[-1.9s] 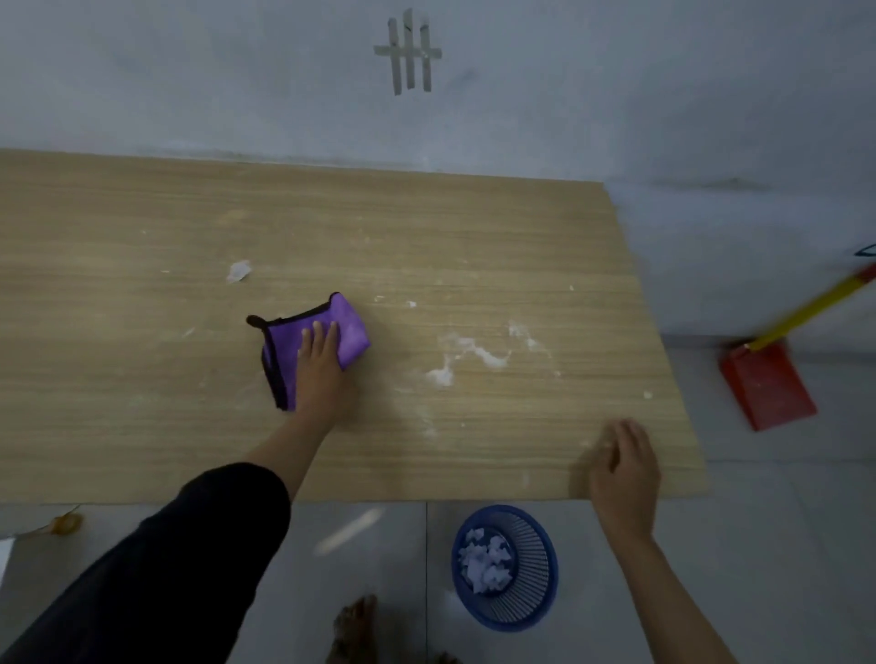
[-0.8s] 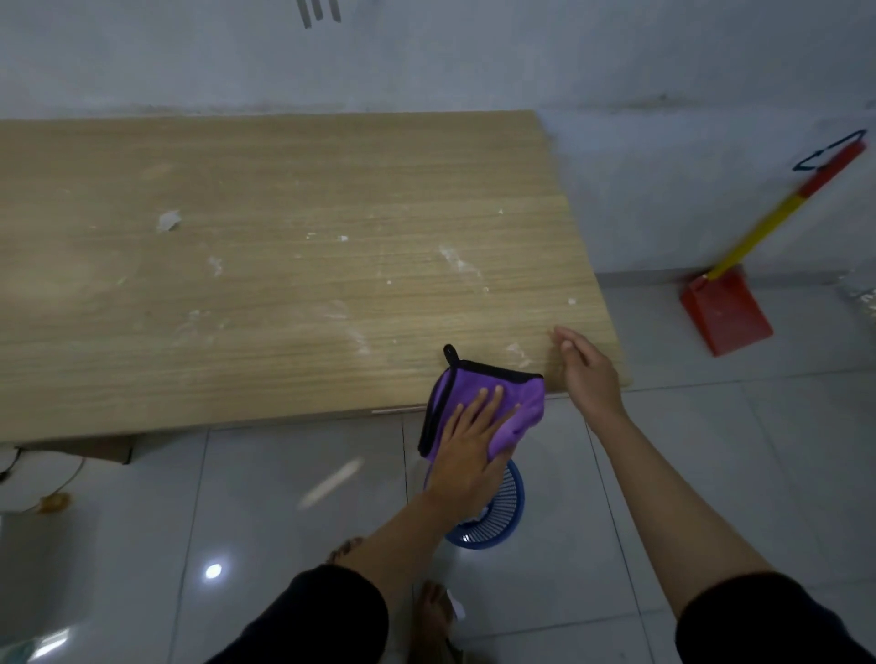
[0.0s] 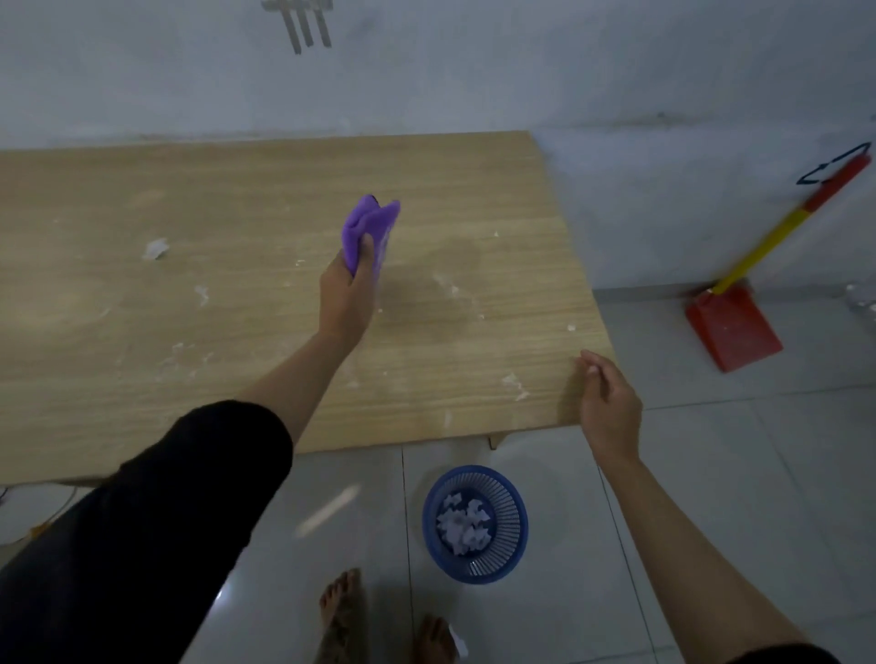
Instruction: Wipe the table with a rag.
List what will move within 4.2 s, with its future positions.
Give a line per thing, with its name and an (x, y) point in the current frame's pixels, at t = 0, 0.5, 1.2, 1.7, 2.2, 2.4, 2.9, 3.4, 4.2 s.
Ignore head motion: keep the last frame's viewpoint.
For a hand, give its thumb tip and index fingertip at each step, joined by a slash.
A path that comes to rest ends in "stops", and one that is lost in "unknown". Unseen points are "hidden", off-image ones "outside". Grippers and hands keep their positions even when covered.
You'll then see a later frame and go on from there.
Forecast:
purple rag with black trim: (368, 235) (453, 292) (507, 444) (460, 372) (548, 354) (439, 377) (404, 299) (326, 357) (529, 421)
left hand: (368, 237)/(388, 259) (479, 316)/(473, 294) (539, 473)/(532, 440) (420, 326)/(417, 358) (315, 356)/(318, 339) (299, 349)/(305, 333) (254, 377)/(256, 347) (270, 387)/(272, 362) (330, 422)/(336, 387)
right hand: (593, 369)/(581, 353) (591, 373)/(577, 357) (585, 396)/(568, 376) (468, 362)/(473, 337) (497, 365)/(527, 361) (414, 407)/(424, 366) (371, 315)/(392, 284) (336, 377)/(308, 359) (534, 431)/(513, 408)

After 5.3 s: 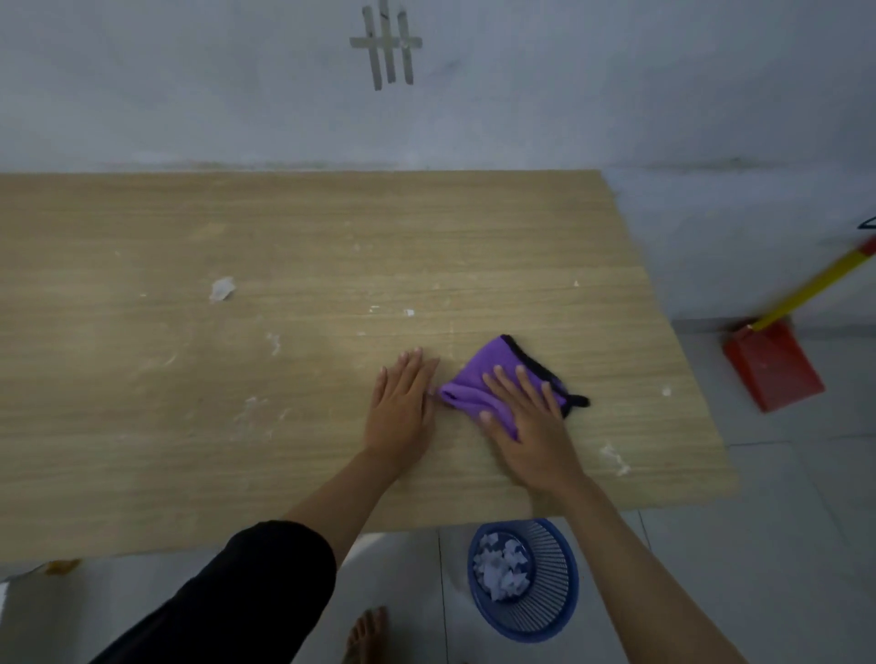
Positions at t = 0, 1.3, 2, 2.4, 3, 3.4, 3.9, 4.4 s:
purple rag with black trim: (505, 389) (577, 260) (510, 189) (425, 214) (396, 307) (274, 456) (251, 467) (163, 386)
left hand: (431, 392)/(432, 355) (425, 284)/(425, 260) (407, 265)/(400, 237) (327, 280)/(336, 265) (244, 379)/(262, 354) (189, 447)/(210, 405) (173, 453)/(206, 411) (179, 399)/(174, 370)
right hand: (482, 412)/(486, 370) (549, 264)/(570, 250) (483, 193)/(496, 182) (407, 220)/(410, 207) (362, 321)/(379, 300) (238, 499)/(243, 451) (234, 450)/(243, 431) (299, 359)/(294, 361)

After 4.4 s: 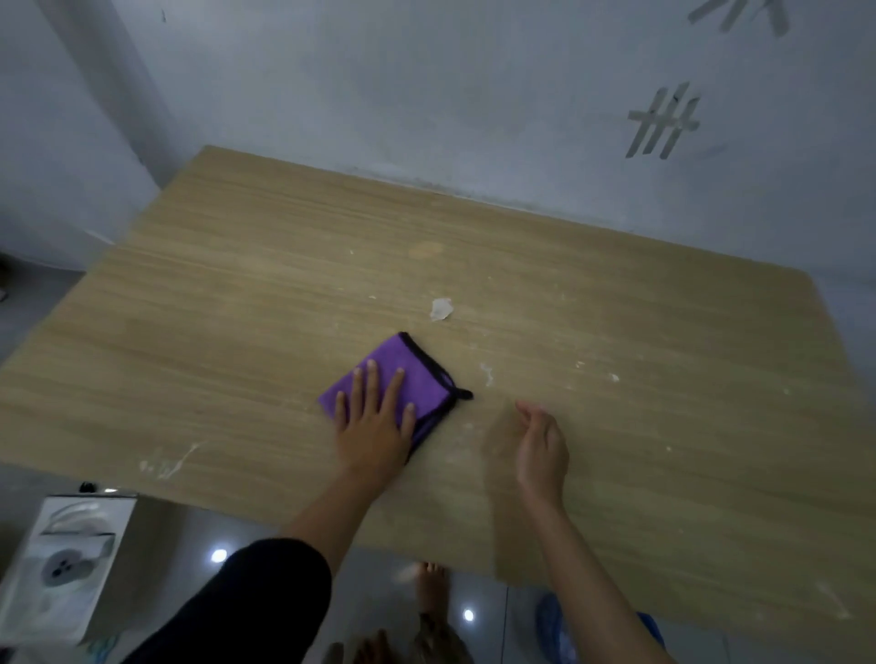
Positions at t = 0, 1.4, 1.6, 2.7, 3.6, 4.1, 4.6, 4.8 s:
purple rag with black trim: (393, 392) (304, 247) (380, 293) (11, 388) (200, 345) (267, 256) (261, 182) (246, 171)
left hand: (410, 410)/(398, 378) (336, 247)/(313, 228) (406, 310)/(397, 285) (50, 392)/(50, 363) (138, 353)/(160, 336) (202, 247)/(214, 235) (179, 223)/(175, 215) (153, 216)/(149, 207)
right hand: (544, 409)/(516, 402) (522, 270)/(520, 277) (476, 273)/(479, 277) (218, 348)/(247, 331) (163, 369)/(182, 351) (241, 277)/(250, 256) (241, 185)/(252, 165) (226, 169)/(236, 154)

